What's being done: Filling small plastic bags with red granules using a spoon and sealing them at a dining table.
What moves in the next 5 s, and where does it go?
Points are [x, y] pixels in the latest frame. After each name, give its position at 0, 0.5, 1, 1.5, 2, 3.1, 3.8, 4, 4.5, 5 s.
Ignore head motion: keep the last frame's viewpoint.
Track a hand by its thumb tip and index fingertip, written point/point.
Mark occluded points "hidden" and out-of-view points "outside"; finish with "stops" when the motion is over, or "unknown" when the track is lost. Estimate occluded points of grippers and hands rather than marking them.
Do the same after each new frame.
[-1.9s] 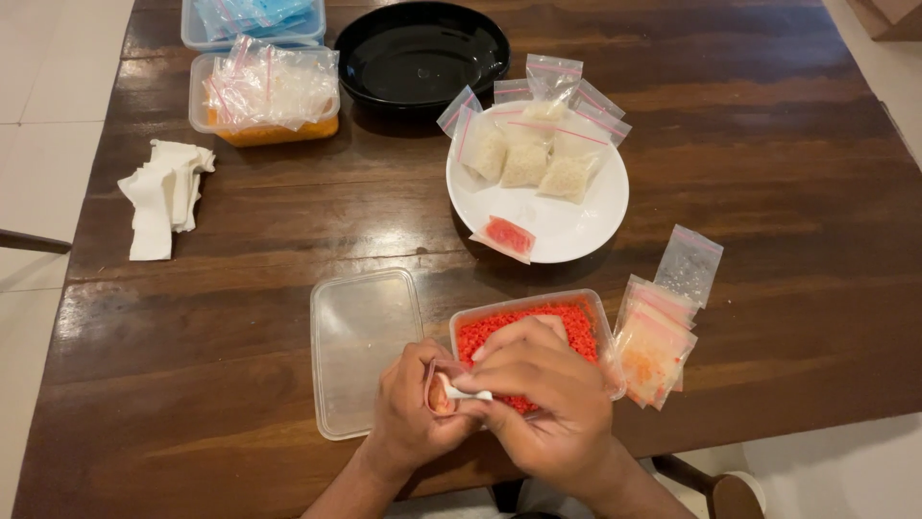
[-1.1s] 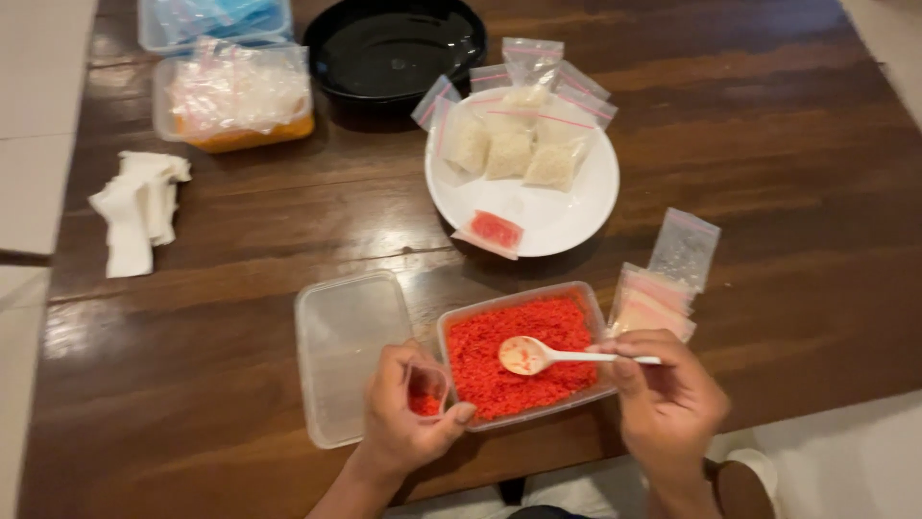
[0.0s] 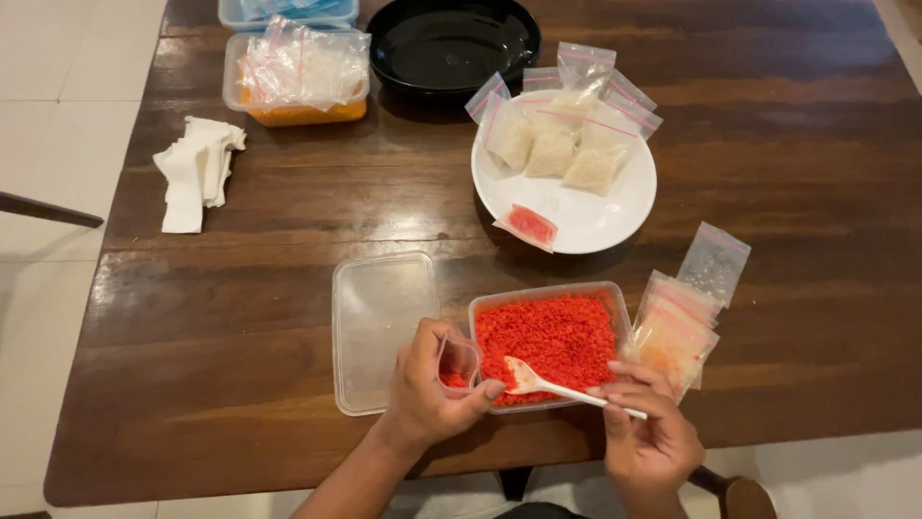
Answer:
white plastic spoon: [571, 392] [564, 386] [565, 384] [570, 381] [575, 373] [543, 398] [545, 392] [623, 352] [662, 357] [613, 352]
small clear zip bag with red granules: [457, 365] [455, 365] [460, 363] [458, 364] [462, 376] [474, 377] [470, 384] [463, 379] stops
left hand: [501, 386]/[457, 357] [499, 385]/[459, 357] [503, 386]/[461, 357] [495, 391]/[458, 354] [516, 410]/[459, 359] [521, 414]/[467, 357] [508, 405]/[464, 361] [510, 406]/[464, 358] [496, 394]/[462, 363] [501, 398]/[461, 363]
right hand: [614, 399]/[614, 401] [601, 400]/[602, 400] [604, 396]/[605, 394] [612, 389]/[610, 388] [627, 381]/[623, 380] [600, 426]/[603, 413] [579, 416]/[579, 411] [698, 361]/[693, 357] [735, 351]/[717, 349] [664, 357]/[653, 354]

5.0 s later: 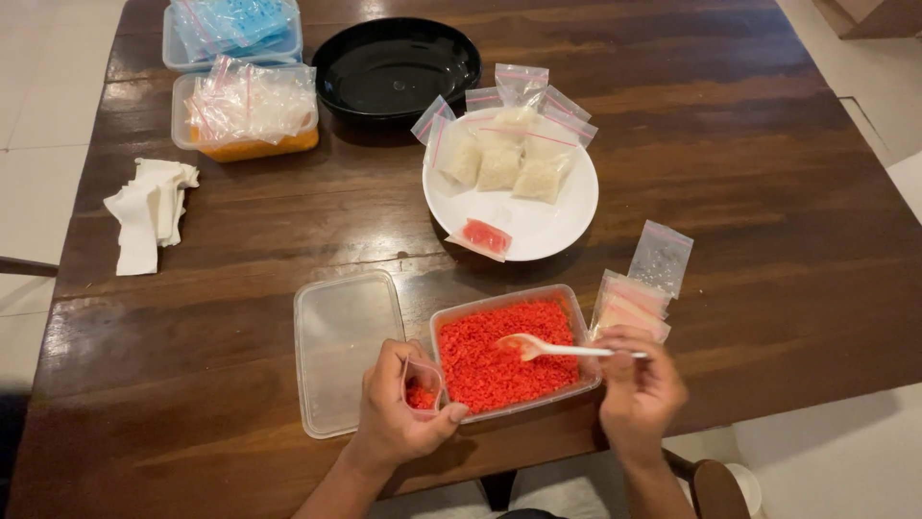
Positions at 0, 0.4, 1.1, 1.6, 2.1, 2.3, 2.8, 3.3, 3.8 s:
white plastic spoon: [571, 350] [561, 356] [555, 361] [552, 363] [556, 357] [564, 358] [519, 386] [445, 430] [435, 416]
left hand: [464, 406]/[425, 376] [469, 406]/[425, 376] [475, 409]/[426, 379] [477, 410]/[431, 375] [481, 410]/[432, 377] [482, 411]/[429, 380] [487, 411]/[433, 372] [484, 407]/[430, 374] [480, 407]/[435, 370]
right hand: [616, 350]/[607, 348] [612, 354]/[599, 355] [597, 359]/[587, 361] [591, 360]/[583, 359] [609, 350]/[597, 357] [631, 353]/[618, 357] [587, 394]/[580, 384] [479, 471]/[483, 448] [450, 441]/[455, 430]

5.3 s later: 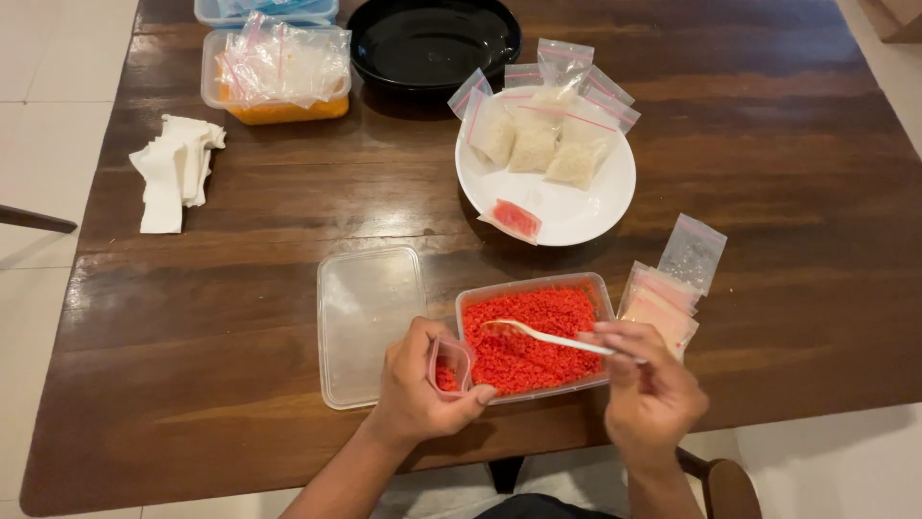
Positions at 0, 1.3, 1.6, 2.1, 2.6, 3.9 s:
white plastic spoon: [562, 342] [563, 373] [561, 365] [561, 363] [579, 362] [570, 335]
right hand: [617, 350]/[607, 340] [606, 383]/[595, 378] [602, 372]/[588, 370] [612, 365]/[594, 365] [663, 370]/[644, 365] [625, 338]/[619, 327]

